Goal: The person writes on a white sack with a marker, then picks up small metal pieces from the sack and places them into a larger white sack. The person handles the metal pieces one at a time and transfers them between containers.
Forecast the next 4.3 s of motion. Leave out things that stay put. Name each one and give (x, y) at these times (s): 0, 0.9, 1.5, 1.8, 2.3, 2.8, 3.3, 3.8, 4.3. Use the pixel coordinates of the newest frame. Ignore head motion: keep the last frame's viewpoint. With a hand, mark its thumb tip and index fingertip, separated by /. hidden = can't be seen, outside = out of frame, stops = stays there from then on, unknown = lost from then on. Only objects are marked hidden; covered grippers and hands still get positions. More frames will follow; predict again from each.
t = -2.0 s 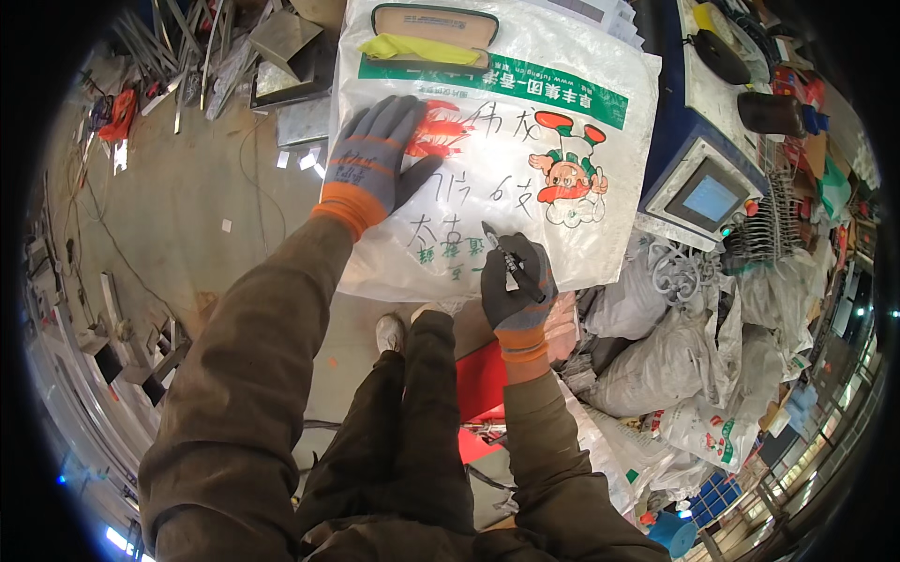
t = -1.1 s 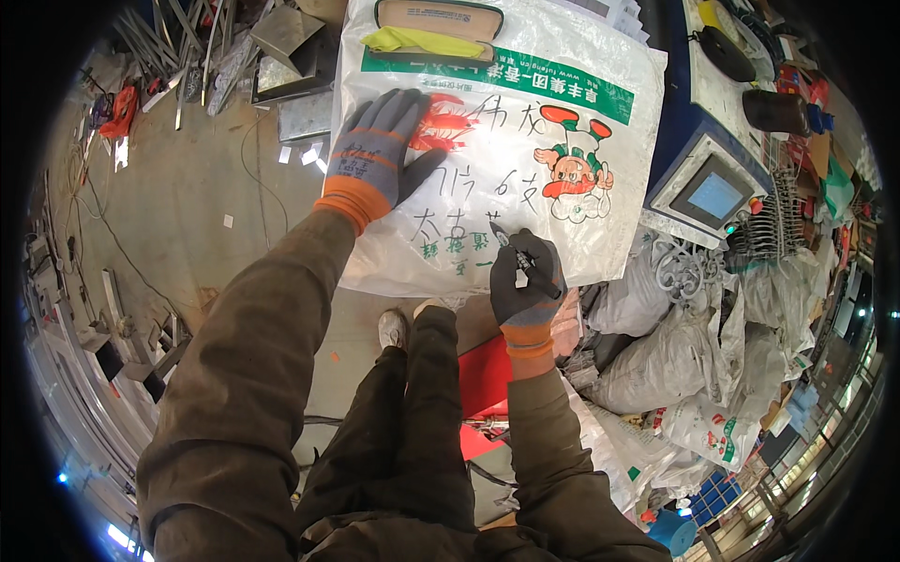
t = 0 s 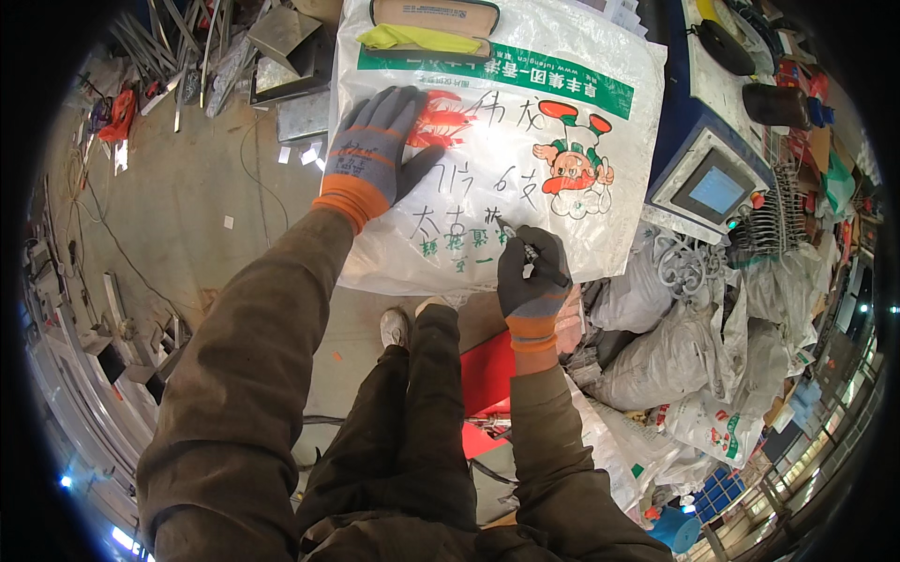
black marker: (529, 253) (524, 265) (532, 276) (560, 270) (561, 261) (573, 263) stops
right hand: (514, 244)/(520, 236) (508, 251)/(509, 250) (514, 262)/(519, 256) (540, 255)/(547, 252) (546, 252)/(553, 246) (556, 254)/(564, 248) (559, 253)/(565, 245) (553, 258)/(560, 252) (560, 259)/(564, 255)

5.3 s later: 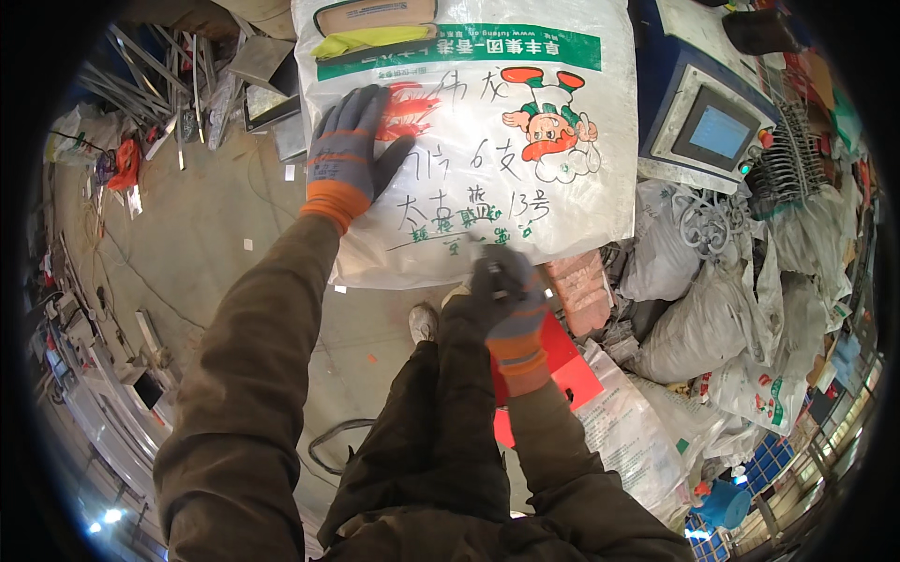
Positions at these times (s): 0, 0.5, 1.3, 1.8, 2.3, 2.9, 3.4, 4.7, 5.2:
black marker: (496, 278) (597, 271) (412, 208) (622, 212) (485, 234) (592, 229) (597, 245) (427, 87) (417, 101)
left hand: (406, 137)/(383, 90) (402, 138)/(381, 91) (389, 131)/(381, 101) (386, 129)/(381, 98) (387, 132)/(383, 99) (389, 130)/(381, 99) (388, 134)/(385, 101) (391, 139)/(380, 109) (388, 151)/(387, 113)
right hand: (482, 267)/(488, 254) (585, 264)/(589, 258) (415, 216)/(422, 198) (619, 211)/(617, 205) (468, 237)/(473, 216) (571, 238)/(580, 225) (577, 246)/(581, 240) (437, 111)/(437, 112) (405, 141)/(415, 134)

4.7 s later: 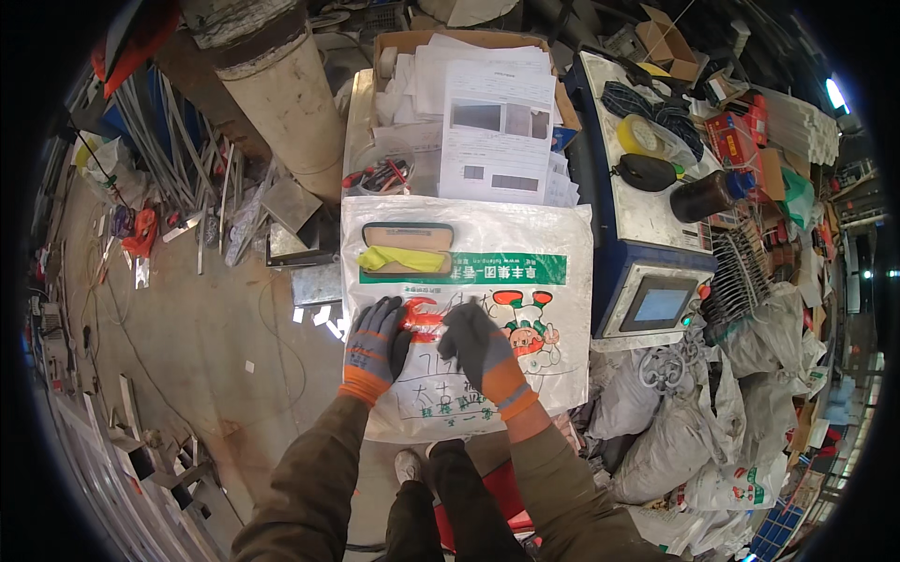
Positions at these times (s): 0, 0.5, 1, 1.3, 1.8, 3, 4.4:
black marker: (447, 322) (437, 325) (427, 327) (467, 325) (448, 316) (421, 320) (394, 172)
right hand: (448, 327)/(447, 323) (418, 336)/(424, 327) (424, 323)/(437, 317) (477, 291)/(479, 296) (469, 307)/(470, 311) (429, 320)/(432, 325) (492, 300)/(501, 278)

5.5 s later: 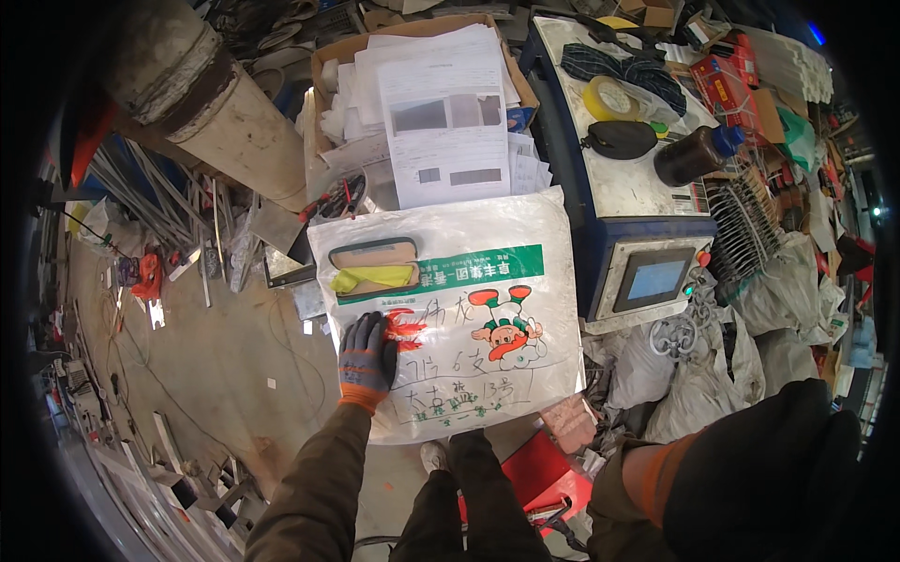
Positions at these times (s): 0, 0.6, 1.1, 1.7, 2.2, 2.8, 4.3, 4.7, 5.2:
white woven sack with green stripe and cartoon chef: (449, 319) (449, 319) (449, 319) (449, 319) (449, 319) (467, 428) (443, 431) stops
teal glasses case with yellow cloth: (374, 267) (374, 267) (374, 267) (374, 267) (374, 267) (417, 458) (437, 475) (448, 436) (444, 449)
dark-framed eyeglasses: hidden (409, 329) (401, 360) (429, 378) (436, 406) (461, 463) (482, 394) (471, 463) (456, 455)
left hand: (394, 343)/(383, 320) (387, 346)/(378, 325) (377, 337)/(366, 309) (376, 349)/(371, 318) (398, 378)/(405, 351) (404, 434)/(397, 407) (408, 456)/(409, 449) (422, 428)/(428, 409) (423, 462)/(441, 418)

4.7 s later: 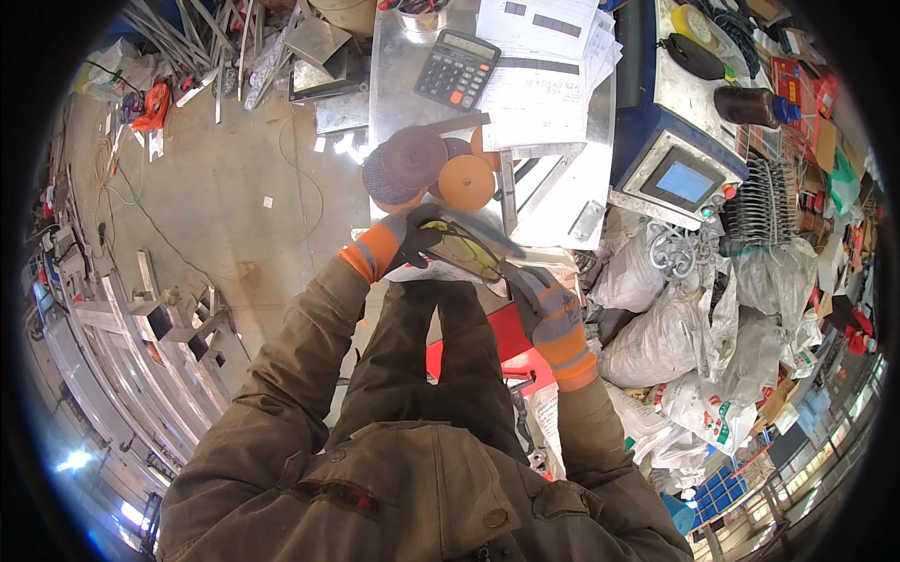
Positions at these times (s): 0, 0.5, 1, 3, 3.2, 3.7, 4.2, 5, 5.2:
white woven sack with green stripe and cartoon chef: (541, 259) (541, 259) (541, 259) (541, 259) (471, 255) (469, 255) (432, 268) (298, 312) (206, 318)
teal glasses case with yellow cloth: (467, 246) (474, 244) (478, 240) (475, 205) (644, 143) (708, 103) stops
dark-framed eyeglasses: (488, 275) (473, 264) (474, 258) hidden hidden hidden hidden hidden hidden
left hand: (440, 235)/(447, 220) (441, 261)/(465, 224) (443, 244)/(460, 220) (423, 218)/(427, 197) (426, 263)/(434, 249) (428, 258)/(430, 252) (436, 285)/(430, 278) (288, 299)/(300, 298) (194, 304)/(210, 302)
right hand: (522, 291)/(507, 266) (530, 276)/(504, 249) (535, 267)/(509, 245) (524, 225)/(507, 228) (655, 174)/(649, 170) (658, 176)/(670, 168) (477, 283)/(482, 266) (338, 305)/(353, 296) (233, 276)/(252, 252)

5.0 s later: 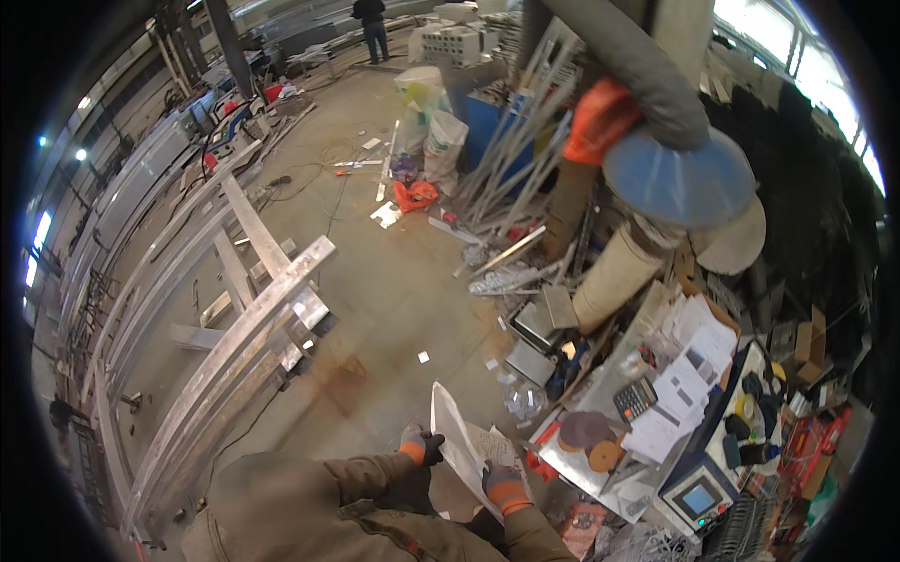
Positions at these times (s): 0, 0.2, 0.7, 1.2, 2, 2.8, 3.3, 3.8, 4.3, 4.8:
white woven sack with green stripe and cartoon chef: (461, 450) (417, 390) (374, 269) (380, 180) (347, 129) (304, 113) (303, 96) (317, 78) (351, 61) (371, 78)
left hand: (444, 435)/(443, 441) (400, 367)/(399, 378) (365, 270)/(372, 294) (382, 176)/(382, 190) (350, 139)/(350, 140) (294, 122)/(293, 127) (290, 106)/(293, 110) (300, 85)/(302, 90) (319, 71)/(318, 75) (350, 71)/(347, 73)
right hand: (485, 468)/(490, 470) (456, 393)/(474, 394) (436, 262)/(443, 261) (398, 191)/(408, 193) (356, 133)/(353, 137) (303, 121)/(304, 136) (290, 100)/(292, 108) (325, 88)/(326, 93) (369, 69)/(370, 72) (405, 87)/(405, 92)

